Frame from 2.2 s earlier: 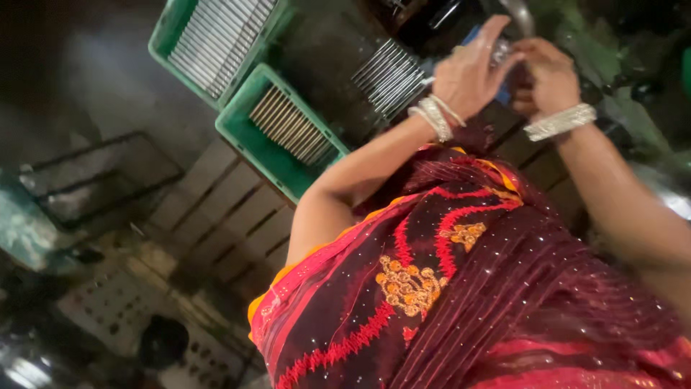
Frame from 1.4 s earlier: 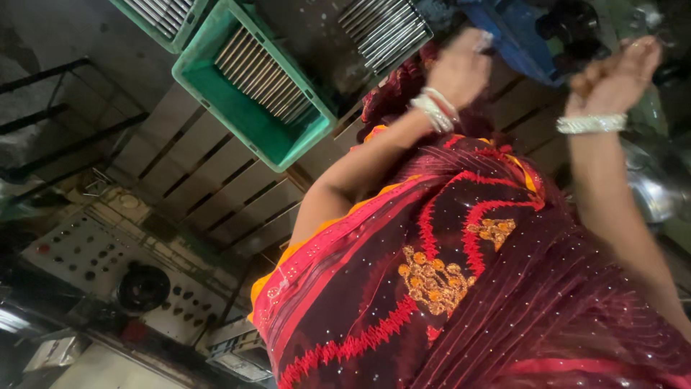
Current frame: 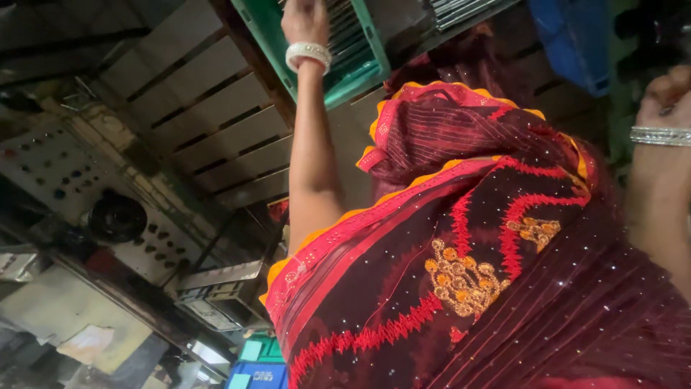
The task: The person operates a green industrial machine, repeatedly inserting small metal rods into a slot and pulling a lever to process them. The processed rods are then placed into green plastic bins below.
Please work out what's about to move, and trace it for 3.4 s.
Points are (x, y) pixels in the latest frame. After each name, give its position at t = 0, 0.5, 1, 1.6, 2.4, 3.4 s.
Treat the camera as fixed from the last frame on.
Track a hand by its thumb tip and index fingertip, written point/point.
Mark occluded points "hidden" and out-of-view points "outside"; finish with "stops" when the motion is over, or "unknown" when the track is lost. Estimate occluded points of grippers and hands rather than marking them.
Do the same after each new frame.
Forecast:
steel rod: hidden hidden (365, 57) outside outside outside

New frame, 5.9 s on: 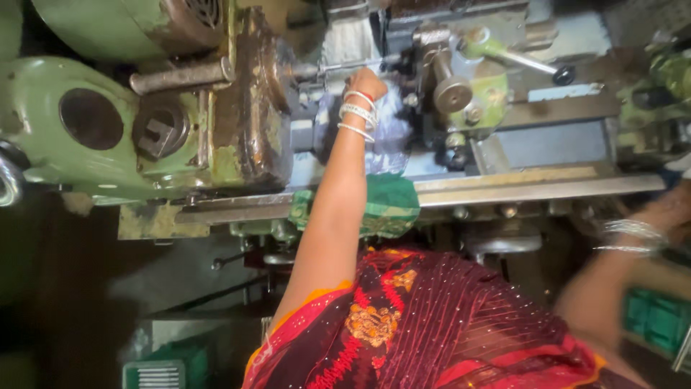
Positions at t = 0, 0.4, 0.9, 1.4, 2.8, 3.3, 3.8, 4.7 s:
steel rod: hidden (341, 81) (162, 294) (314, 309) (283, 351) hidden hidden hidden
metal ring clamp (lathe dog): hidden hidden (160, 295) (318, 300) hidden hidden hidden (383, 246)
left hand: (384, 82)/(374, 78) (359, 87)/(331, 70) (171, 281)/(167, 285) (323, 306)/(312, 294) (291, 346)/(286, 338) outside outside (229, 355)/(244, 354)
right hand: (654, 189)/(670, 177) (591, 199)/(599, 186) (426, 269)/(426, 264) (338, 289)/(339, 292) (482, 285)/(479, 289) unknown

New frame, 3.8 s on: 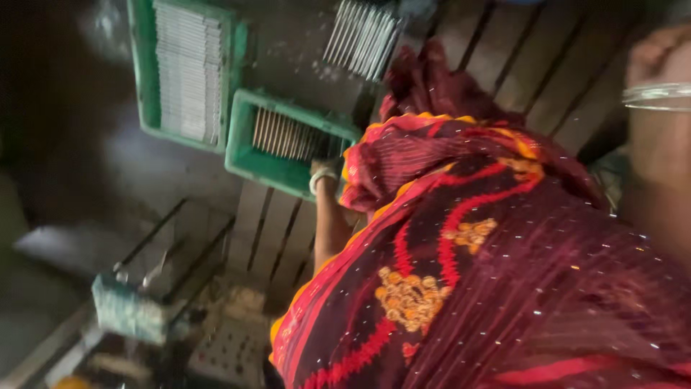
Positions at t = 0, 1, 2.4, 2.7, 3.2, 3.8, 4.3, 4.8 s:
steel rod: hidden hidden (471, 1) (467, 34) outside outside outside outside
metal ring clamp (lathe dog): hidden outside outside (462, 25) (519, 54) hidden hidden outside
left hand: (339, 162)/(329, 162) (277, 31)/(293, 41) outside (493, 33)/(487, 11) (594, 60)/(549, 67) unknown
right hand: outside/(684, 17) outside outside/(496, 0) (476, 18)/(471, 41) (532, 22)/(511, 52) outside outside outside

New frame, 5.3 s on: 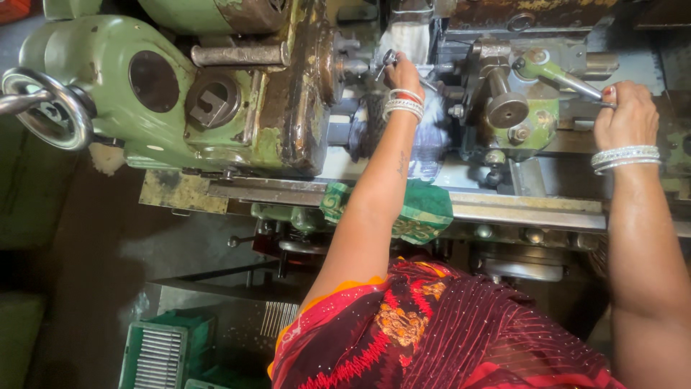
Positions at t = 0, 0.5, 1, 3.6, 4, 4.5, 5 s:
steel rod: hidden hidden hidden hidden hidden (218, 267) (285, 301)
steel rod: (417, 78) (418, 77) (412, 79) (402, 71) hidden hidden hidden
metal ring clamp (lathe dog): hidden hidden hidden hidden hidden (215, 265) (290, 291)
tailstock lever with black knob: (575, 84) (574, 82) (576, 83) (594, 86) (594, 86) hidden hidden
left hand: (395, 44)/(395, 53) (396, 41)/(397, 50) (387, 40)/(392, 48) (436, 84)/(430, 88) (427, 93)/(421, 87) (225, 253)/(218, 255) (294, 295)/(281, 288)
right hand: (616, 99)/(613, 104) (617, 101)/(614, 104) (609, 117)/(610, 112) (665, 212)/(668, 206) (605, 226)/(604, 226) (429, 282)/(427, 276) (304, 274)/(304, 279)

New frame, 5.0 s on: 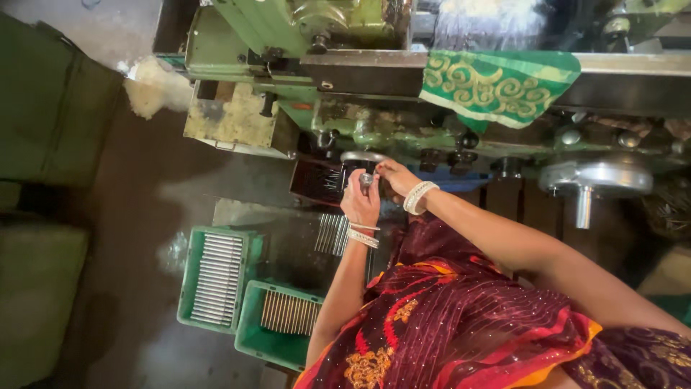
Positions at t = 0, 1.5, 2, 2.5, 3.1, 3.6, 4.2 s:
steel rod: (366, 182) (340, 244) hidden hidden hidden hidden hidden
metal ring clamp (lathe dog): (367, 178) (517, 167) hidden hidden (444, 172) (419, 175) (400, 173)
left hand: (376, 175)/(363, 169) (342, 230)/(341, 228) (270, 297)/(271, 299) (314, 362)/(317, 368) (317, 345)/(320, 346) (284, 332)/(285, 325) (106, 291)/(119, 289)
right hand: (378, 167)/(378, 172) (530, 167)/(527, 177) unknown

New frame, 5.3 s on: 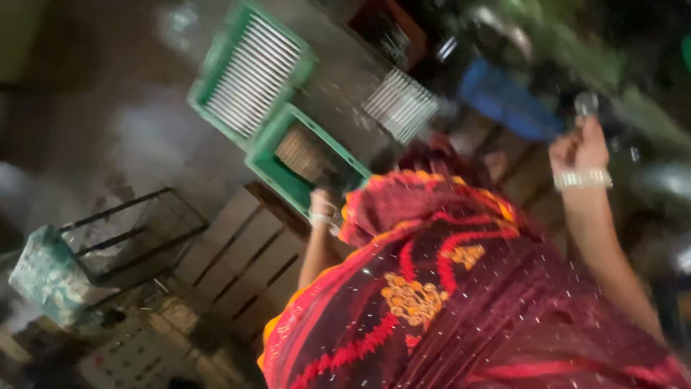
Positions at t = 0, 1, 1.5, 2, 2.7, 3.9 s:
steel rod: hidden hidden (450, 39) (486, 96) (490, 94) outside
metal ring clamp (lathe dog): (586, 105) (564, 74) (519, 67) (514, 59) (517, 64) outside
left hand: (334, 181)/(334, 180) (340, 155)/(339, 156) (438, 59)/(444, 61) (513, 69)/(517, 58) (526, 71)/(531, 56) outside
right hand: (597, 113)/(581, 122) (578, 76)/(566, 86) (531, 72)/(520, 83) (535, 71)/(534, 69) (533, 75)/(522, 78) outside

